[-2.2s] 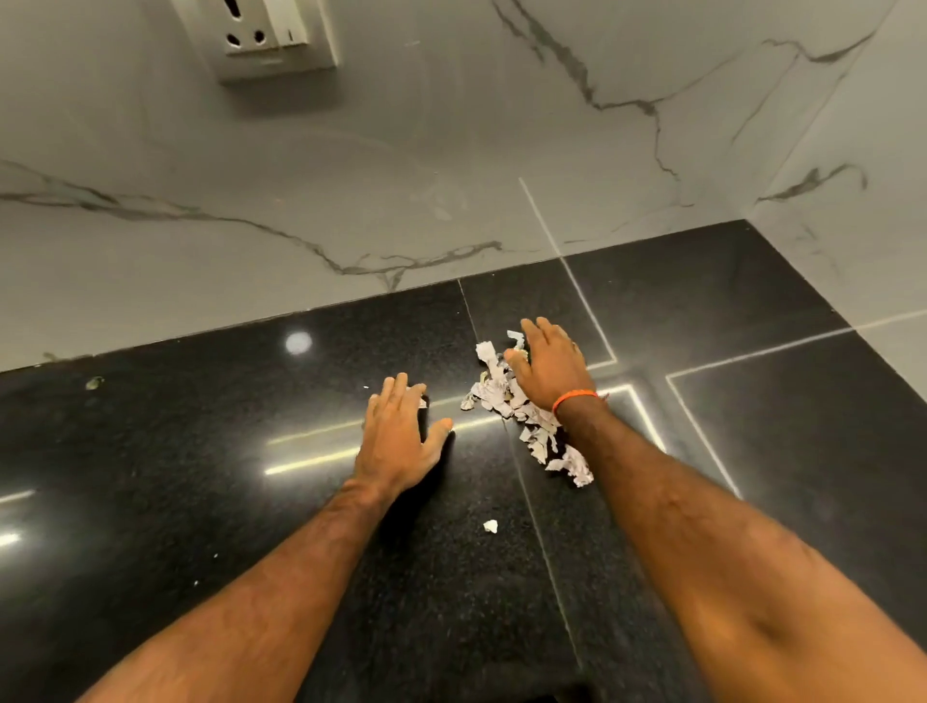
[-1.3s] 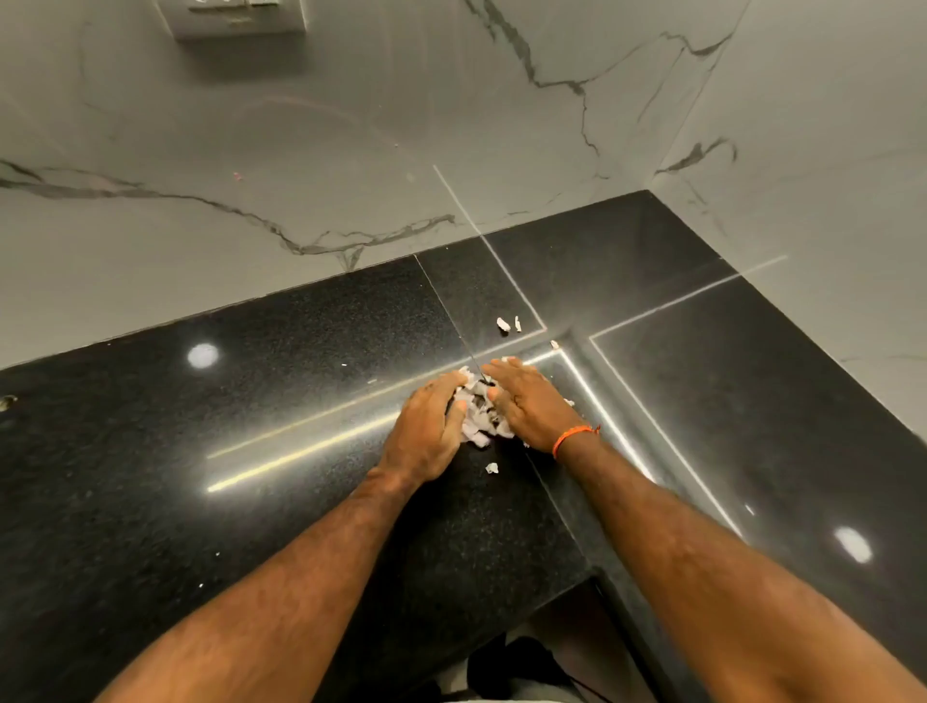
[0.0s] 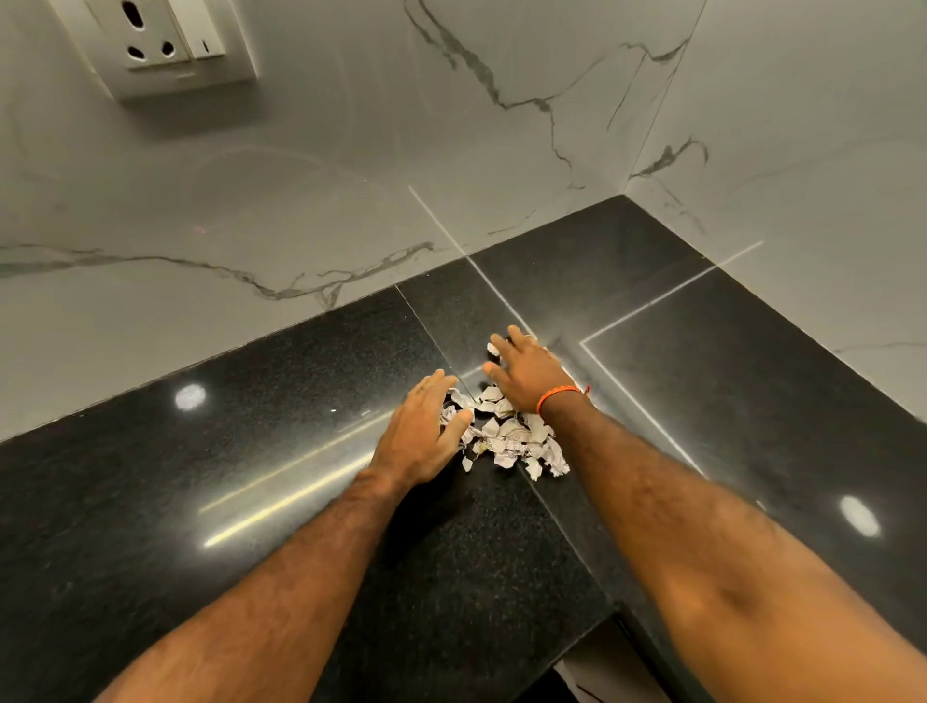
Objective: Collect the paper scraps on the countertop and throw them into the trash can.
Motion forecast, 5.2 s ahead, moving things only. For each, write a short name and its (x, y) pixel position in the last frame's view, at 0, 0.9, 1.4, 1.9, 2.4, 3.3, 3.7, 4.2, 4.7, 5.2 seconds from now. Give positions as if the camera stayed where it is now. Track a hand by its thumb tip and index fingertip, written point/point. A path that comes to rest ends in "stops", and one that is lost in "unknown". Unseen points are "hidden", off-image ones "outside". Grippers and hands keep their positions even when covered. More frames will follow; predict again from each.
pile of white paper scraps: (501, 432) (481, 436) (442, 435) (422, 422) (420, 426) (384, 451) (367, 459) (320, 468) (362, 440) (348, 460)
left hand: (465, 411)/(454, 375) (462, 438)/(456, 403) (387, 423)/(383, 401) (388, 412)/(392, 396) (397, 393)/(415, 390) (336, 416)/(348, 411) (314, 425)/(329, 420) (284, 449)/(297, 444) (339, 421)/(359, 417) (323, 419)/(353, 413)
right hand: (488, 365)/(496, 339) (500, 413)/(499, 397) (427, 474)/(468, 391) (452, 438)/(454, 419) (409, 385)/(407, 397) (420, 427)/(423, 389) (410, 440)/(405, 422) (360, 490)/(361, 465) (368, 420)/(365, 414) (343, 428)/(343, 399)

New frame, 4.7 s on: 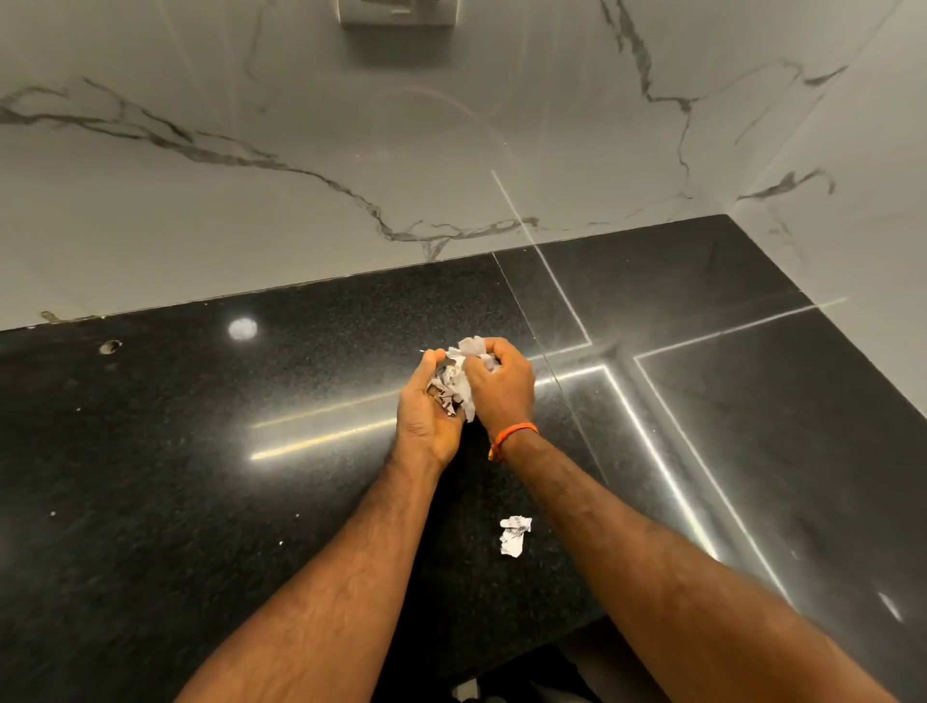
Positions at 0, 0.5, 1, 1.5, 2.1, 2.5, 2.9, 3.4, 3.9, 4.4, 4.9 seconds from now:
pile of white paper scraps: (456, 377) (443, 391) (429, 392) (390, 390) (382, 394) (424, 393) (430, 387) (384, 393) (384, 405) (316, 463) outside
left hand: (439, 356)/(458, 356) (425, 351)/(451, 352) (400, 358)/(423, 360) (360, 361)/(384, 362) (354, 366)/(376, 365) (397, 359)/(417, 363) (414, 351)/(441, 351) (353, 364)/(377, 358) (349, 377)/(374, 371) (254, 450)/(288, 428) outside
right hand: (467, 360)/(465, 354) (455, 356)/(452, 334) (473, 466)/(510, 400) (456, 392)/(492, 352) (433, 383)/(445, 379) (463, 319)/(484, 354) (420, 347)/(422, 352) (429, 404)/(446, 370) (470, 431)/(466, 432) (367, 430)/(366, 415) outside

